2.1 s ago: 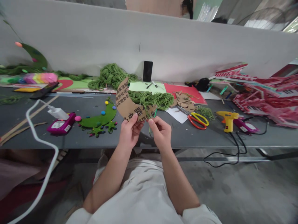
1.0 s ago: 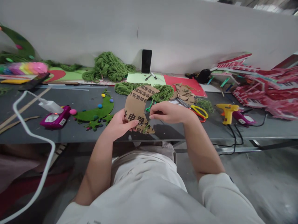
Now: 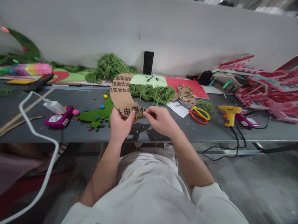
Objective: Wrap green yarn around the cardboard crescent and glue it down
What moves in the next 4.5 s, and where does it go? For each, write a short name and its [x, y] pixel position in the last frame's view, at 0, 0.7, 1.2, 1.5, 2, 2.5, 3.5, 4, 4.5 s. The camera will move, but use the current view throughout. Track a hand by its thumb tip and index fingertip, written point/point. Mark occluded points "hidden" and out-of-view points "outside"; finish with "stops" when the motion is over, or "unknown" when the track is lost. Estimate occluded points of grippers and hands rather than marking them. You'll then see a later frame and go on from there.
printed cardboard crescent: [124, 102] [121, 102] [124, 103] [130, 107] [135, 112] [133, 111] [126, 103] [119, 100] [117, 101]
left hand: [137, 111]/[128, 108] [135, 109]/[128, 107] [136, 110]/[132, 109] [137, 118]/[134, 113] [140, 127]/[135, 118] [139, 124]/[133, 115] [140, 116]/[130, 110] [138, 112]/[127, 110] [133, 112]/[126, 110]
right hand: [145, 114]/[148, 120] [144, 121]/[143, 126] [145, 121]/[144, 127] [146, 129]/[148, 131] [149, 122]/[152, 126] [150, 119]/[155, 123] [148, 121]/[149, 126] [150, 127]/[147, 124] [150, 128]/[146, 126]

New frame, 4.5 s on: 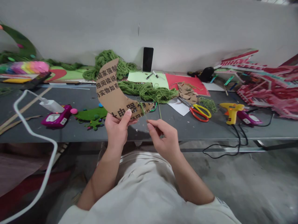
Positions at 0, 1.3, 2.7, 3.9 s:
printed cardboard crescent: [115, 100] [131, 108] [110, 99] [43, 101]
small green yarn bundle: [149, 92] [149, 92] [149, 92] [156, 90]
left hand: [132, 110]/[124, 108] [140, 122]/[133, 114] [128, 110]/[119, 107] [51, 108]/[50, 106]
right hand: [150, 126]/[145, 125] [152, 119]/[153, 123] [152, 121]/[152, 125] [176, 91]/[182, 92]

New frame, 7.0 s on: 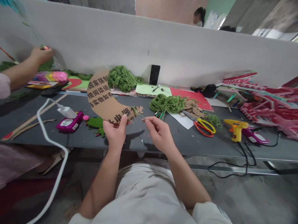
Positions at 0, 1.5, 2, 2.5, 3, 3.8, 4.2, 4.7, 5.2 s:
printed cardboard crescent: [105, 106] [117, 106] [113, 105] [117, 107] [127, 111] [125, 111] [123, 110] [116, 109] [117, 109]
left hand: [129, 114]/[118, 113] [135, 117]/[129, 115] [130, 113]/[123, 111] [132, 115]/[128, 113] [133, 122]/[131, 118] [135, 125]/[128, 119] [135, 121]/[128, 117] [133, 119]/[126, 117] [133, 120]/[125, 117]
right hand: [146, 122]/[142, 123] [146, 93]/[143, 99] [143, 125]/[139, 128] [143, 133]/[139, 136] [150, 127]/[148, 131] [148, 117]/[154, 121] [146, 116]/[150, 122] [144, 130]/[143, 135] [143, 131]/[142, 136]

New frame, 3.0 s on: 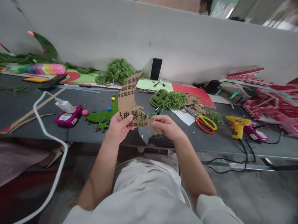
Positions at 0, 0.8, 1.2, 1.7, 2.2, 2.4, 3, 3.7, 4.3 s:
printed cardboard crescent: [127, 106] [125, 105] [123, 104] [116, 103] [117, 104] [119, 104] [126, 106] [134, 110] [134, 113]
left hand: [134, 117]/[132, 113] [135, 120]/[128, 114] [136, 116]/[128, 112] [133, 114]/[126, 112] [133, 115]/[125, 112] [135, 116]/[127, 113] [136, 118]/[132, 114] [140, 123]/[137, 118] [143, 126]/[136, 118]
right hand: [150, 123]/[148, 127] [149, 113]/[154, 117] [147, 112]/[150, 117] [144, 125]/[144, 130] [143, 127]/[142, 132] [144, 128]/[143, 133] [147, 133]/[146, 137] [148, 135]/[149, 139] [156, 122]/[162, 126]

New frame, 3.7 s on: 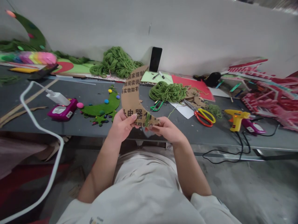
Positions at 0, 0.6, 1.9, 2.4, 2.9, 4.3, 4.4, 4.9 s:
printed cardboard crescent: [131, 103] [132, 105] [125, 100] [129, 101] [137, 107] [129, 100] [127, 99] [127, 99]
left hand: [138, 115]/[135, 111] [141, 119]/[134, 111] [140, 113]/[132, 108] [140, 114]/[136, 110] [145, 121]/[140, 115] [145, 115]/[134, 110] [145, 114]/[132, 110] [142, 114]/[133, 110]
right hand: [147, 128]/[147, 132] [155, 114]/[161, 119] [149, 127]/[147, 132] [150, 127]/[147, 131] [155, 120]/[156, 123] [154, 119]/[153, 123] [154, 121]/[152, 126] [152, 127]/[150, 132]

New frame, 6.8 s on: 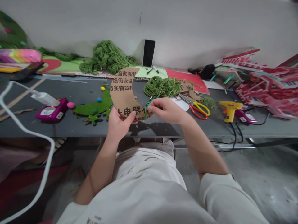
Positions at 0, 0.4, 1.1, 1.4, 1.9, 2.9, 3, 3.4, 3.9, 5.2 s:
printed cardboard crescent: [124, 101] [116, 96] [120, 98] [129, 100] [126, 98] [128, 103] [128, 104] [133, 106] [135, 107] [118, 101]
left hand: [138, 112]/[128, 107] [138, 109]/[125, 107] [136, 112]/[128, 107] [137, 112]/[136, 109] [137, 110]/[139, 112] [141, 115]/[140, 114] [141, 116]/[140, 114] [144, 118]/[142, 117] [145, 119]/[144, 119] [139, 113]/[138, 115]
right hand: [149, 108]/[152, 113] [149, 116]/[149, 121] [147, 122]/[145, 128] [146, 125]/[143, 128] [146, 124]/[143, 128] [146, 126]/[144, 129] [148, 126]/[145, 129] [151, 123]/[147, 125] [149, 123]/[148, 126] [147, 123]/[145, 127]

